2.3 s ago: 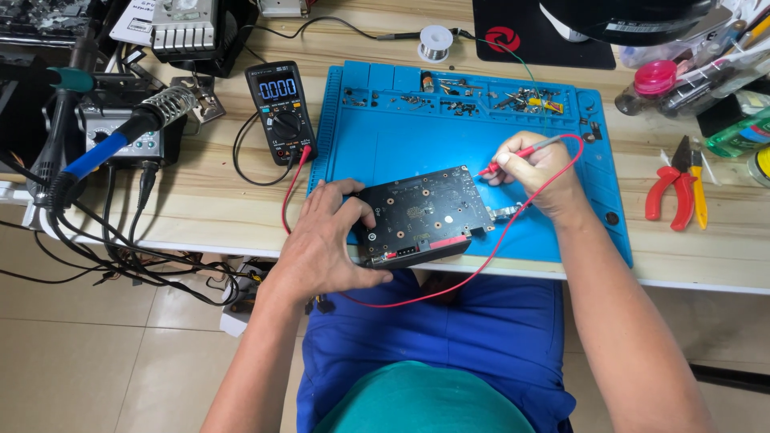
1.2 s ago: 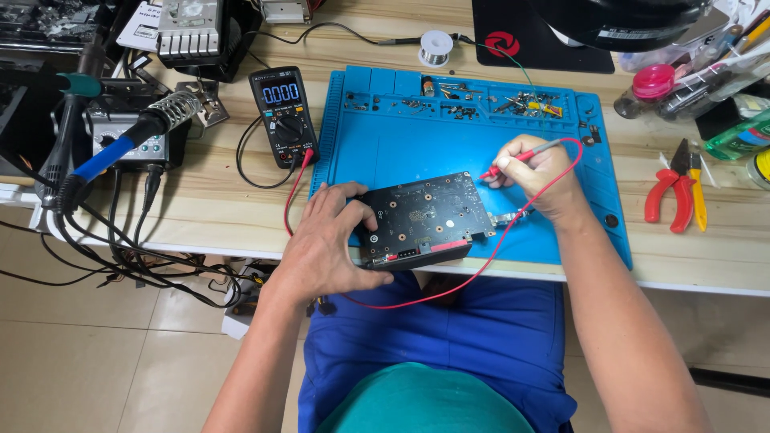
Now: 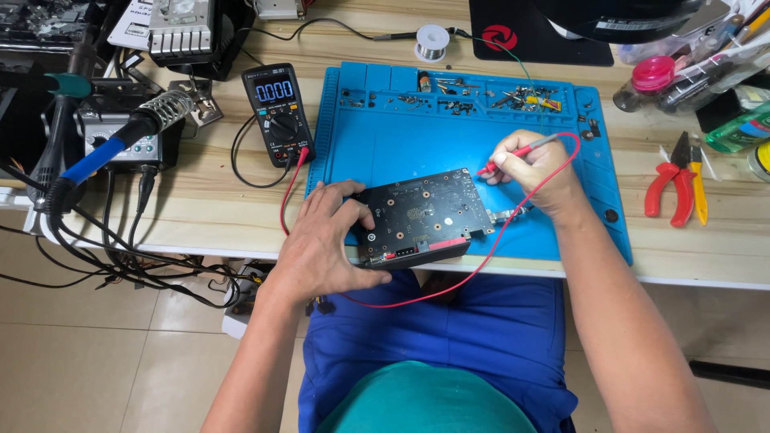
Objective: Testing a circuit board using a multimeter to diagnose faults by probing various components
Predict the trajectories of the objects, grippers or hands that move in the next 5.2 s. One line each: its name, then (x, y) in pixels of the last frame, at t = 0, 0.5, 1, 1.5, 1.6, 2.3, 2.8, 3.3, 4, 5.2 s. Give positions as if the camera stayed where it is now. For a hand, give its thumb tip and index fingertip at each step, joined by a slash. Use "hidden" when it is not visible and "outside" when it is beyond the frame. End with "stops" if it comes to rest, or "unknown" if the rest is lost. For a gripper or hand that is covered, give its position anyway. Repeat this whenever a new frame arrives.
red multimeter probe: (515, 154) (514, 154) (514, 155) (513, 155) (513, 156) (514, 154) (513, 154) (508, 157) (507, 159) (569, 125)
left hand: (383, 280)/(366, 229) (384, 282)/(366, 229) (386, 284)/(366, 230) (393, 286)/(370, 227) (394, 286)/(370, 227) (396, 282)/(376, 219) (396, 272)/(382, 190) (397, 268)/(380, 186) (394, 260)/(392, 235) (389, 257)/(397, 252)
right hand: (490, 154)/(490, 163) (489, 155)/(490, 164) (486, 156)/(488, 164) (486, 156)/(488, 163) (486, 157)/(487, 164) (486, 156)/(489, 163) (485, 157)/(487, 163) (484, 161)/(487, 162) (484, 162)/(484, 161) (557, 108)/(545, 112)

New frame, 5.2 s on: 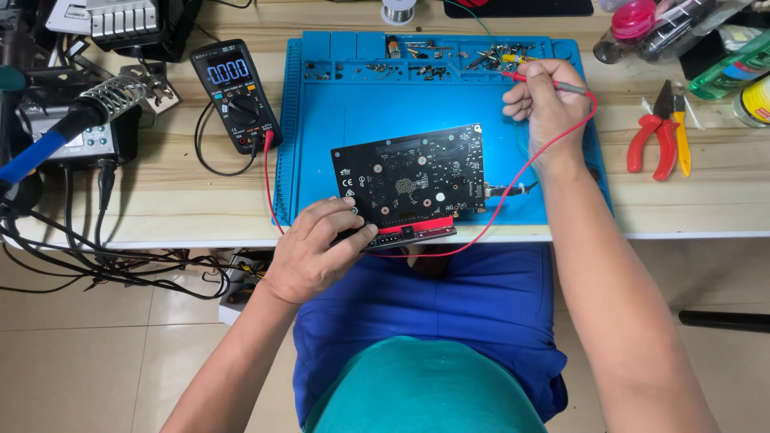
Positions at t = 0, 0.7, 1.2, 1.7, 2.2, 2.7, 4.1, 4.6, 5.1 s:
black graphics card circuit board: (409, 185) (408, 182) (408, 179) (405, 179) (407, 182) (406, 177) (395, 171) stops
red multimeter probe: (546, 82) (539, 88) (531, 89) (529, 89) (530, 89) (526, 88) (514, 98) (520, 95) (518, 120)
left hand: (366, 235)/(373, 229) (368, 239)/(371, 226) (373, 237)/(370, 222) (376, 238)/(369, 214) (376, 233)/(358, 209) (372, 230)/(347, 221) (367, 221)/(342, 213) stops
right hand: (533, 64)/(522, 69) (522, 69)/(511, 75) (513, 73)/(502, 80) (512, 74)/(500, 80) (509, 77)/(500, 80) (509, 77)/(500, 79) (493, 96)/(485, 91) (499, 94)/(491, 86) (499, 119)/(491, 104)

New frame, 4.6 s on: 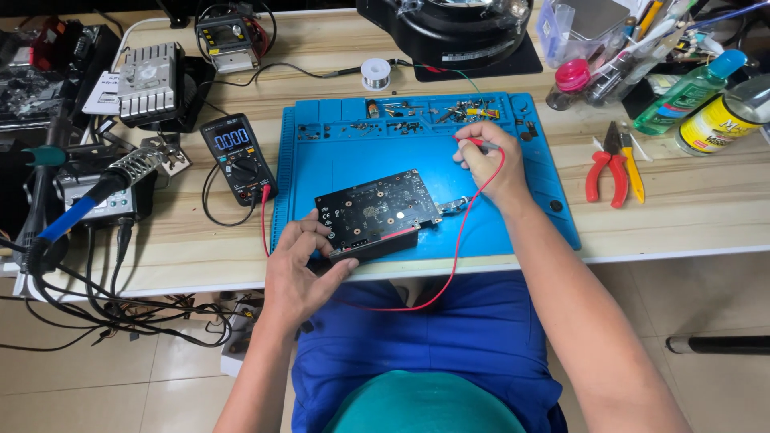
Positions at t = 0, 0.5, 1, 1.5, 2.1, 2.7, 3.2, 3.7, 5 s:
red multimeter probe: (481, 143) (479, 164) (468, 174) (465, 179) stops
right hand: (463, 143)/(456, 137) (462, 164)/(454, 152) (451, 172)/(446, 167) (453, 180)/(444, 176) stops

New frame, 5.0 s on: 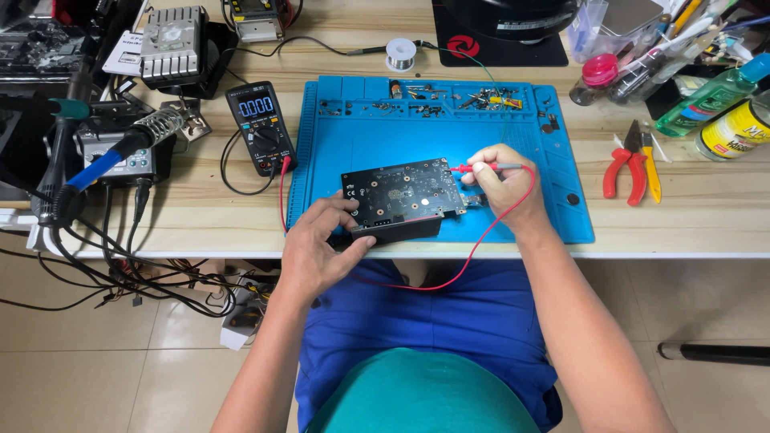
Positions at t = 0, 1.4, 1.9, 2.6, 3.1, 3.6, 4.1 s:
left hand: (372, 238)/(352, 234) (7, 213)/outside (28, 201)/(33, 202) (18, 205)/(35, 202) (23, 213)/(35, 207) (33, 204)/(31, 206) (32, 205)/(33, 207)

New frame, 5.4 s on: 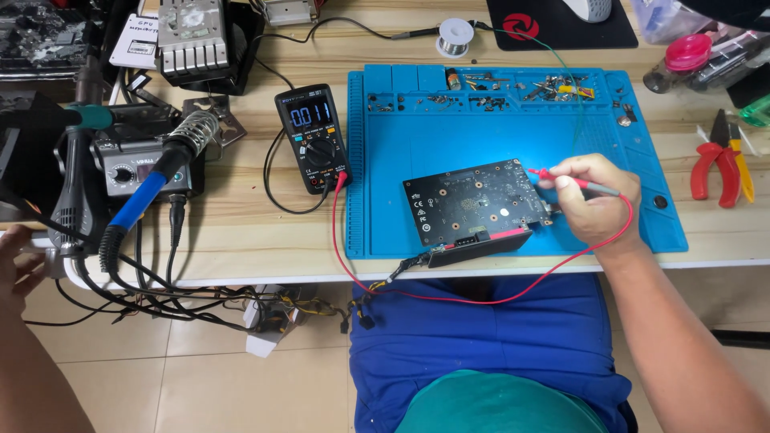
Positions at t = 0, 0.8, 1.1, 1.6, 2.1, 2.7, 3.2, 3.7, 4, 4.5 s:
red multimeter probe: (574, 182) (570, 185) (571, 185) (571, 185) (569, 185) (573, 184) (577, 184) (587, 173) stops

